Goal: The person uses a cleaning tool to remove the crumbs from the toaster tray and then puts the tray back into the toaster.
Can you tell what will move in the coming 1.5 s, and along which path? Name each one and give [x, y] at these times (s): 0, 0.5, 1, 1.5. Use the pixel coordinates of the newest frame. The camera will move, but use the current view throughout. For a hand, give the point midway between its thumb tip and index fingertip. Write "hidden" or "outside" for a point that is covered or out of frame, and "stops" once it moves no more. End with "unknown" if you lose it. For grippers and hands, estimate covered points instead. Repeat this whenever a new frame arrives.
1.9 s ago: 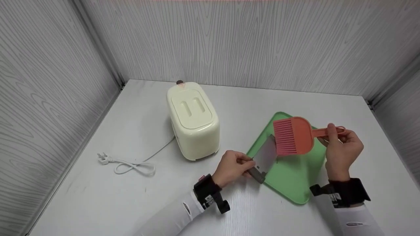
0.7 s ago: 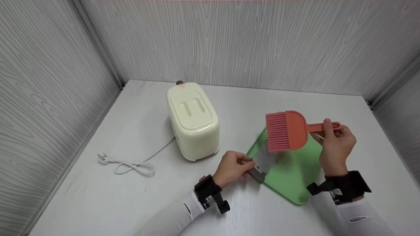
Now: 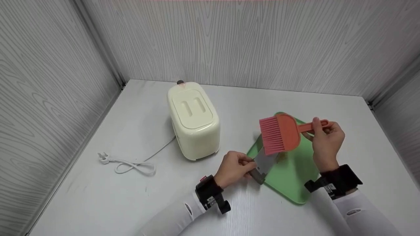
orange hand brush with pink bristles: [289, 132] [297, 130] [301, 132] [305, 119]
right hand: [313, 119] [321, 118] [327, 119] [333, 109]

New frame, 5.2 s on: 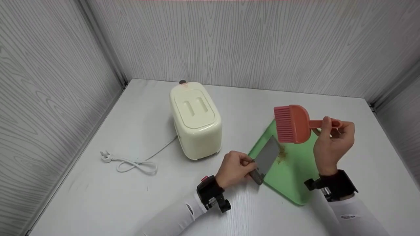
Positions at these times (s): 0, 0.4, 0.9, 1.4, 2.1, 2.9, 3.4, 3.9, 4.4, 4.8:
orange hand brush with pink bristles: [301, 124] [292, 124] [293, 131] [298, 128] [295, 136] [297, 130] [290, 124] [289, 133] [296, 134] [293, 130]
right hand: [324, 119] [312, 118] [309, 122] [318, 121] [315, 130] [318, 125] [312, 119] [308, 126] [315, 127] [314, 124]

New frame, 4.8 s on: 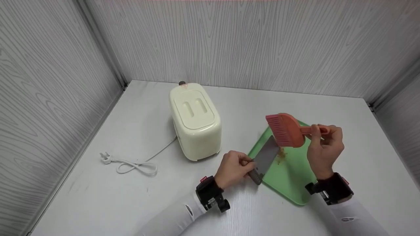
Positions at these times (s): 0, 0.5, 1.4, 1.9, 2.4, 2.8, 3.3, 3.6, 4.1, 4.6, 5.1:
orange hand brush with pink bristles: [292, 130] [292, 136] [296, 142] [281, 151] [286, 146] [292, 141] [299, 135] [301, 133] [293, 136] [285, 141] [289, 135]
metal toaster crumb tray: [264, 159] [263, 159] [261, 158] [254, 171] [258, 167] [262, 162] [263, 160] [264, 159] [261, 161] [259, 165] [262, 163]
right hand: [313, 124] [313, 129] [324, 130] [307, 135] [311, 132] [316, 128] [321, 123] [325, 122] [320, 124] [310, 127] [315, 124]

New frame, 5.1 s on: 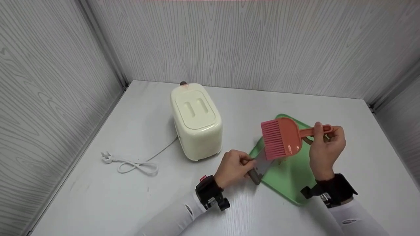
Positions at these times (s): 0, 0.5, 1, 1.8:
orange hand brush with pink bristles: [290, 136] [298, 132] [301, 134] [297, 134]

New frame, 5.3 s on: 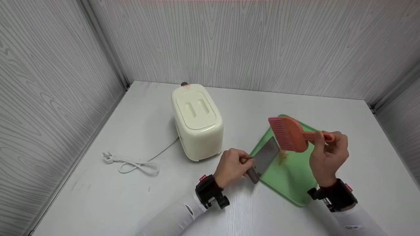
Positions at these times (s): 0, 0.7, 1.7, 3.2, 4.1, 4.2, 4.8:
orange hand brush with pink bristles: [295, 134] [288, 140] [300, 133] [347, 152] [365, 166] [365, 168] [366, 172]
metal toaster crumb tray: [264, 159] [263, 159] [264, 159] [252, 157] stops
left hand: [251, 158] [252, 159] [251, 159] [236, 159] stops
right hand: [317, 131] [304, 137] [321, 132] [378, 146] [394, 157] [394, 158] [392, 160]

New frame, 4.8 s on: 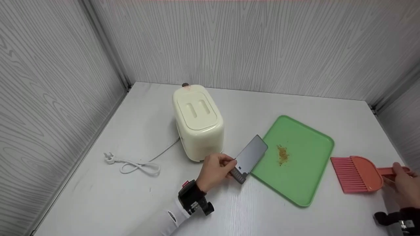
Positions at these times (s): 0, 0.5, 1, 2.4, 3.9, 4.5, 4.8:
orange hand brush with pink bristles: [367, 173] [369, 176] [362, 180] [359, 183] stops
right hand: [394, 161] [395, 164] [389, 166] [346, 151] [251, 163] [244, 168] [246, 169]

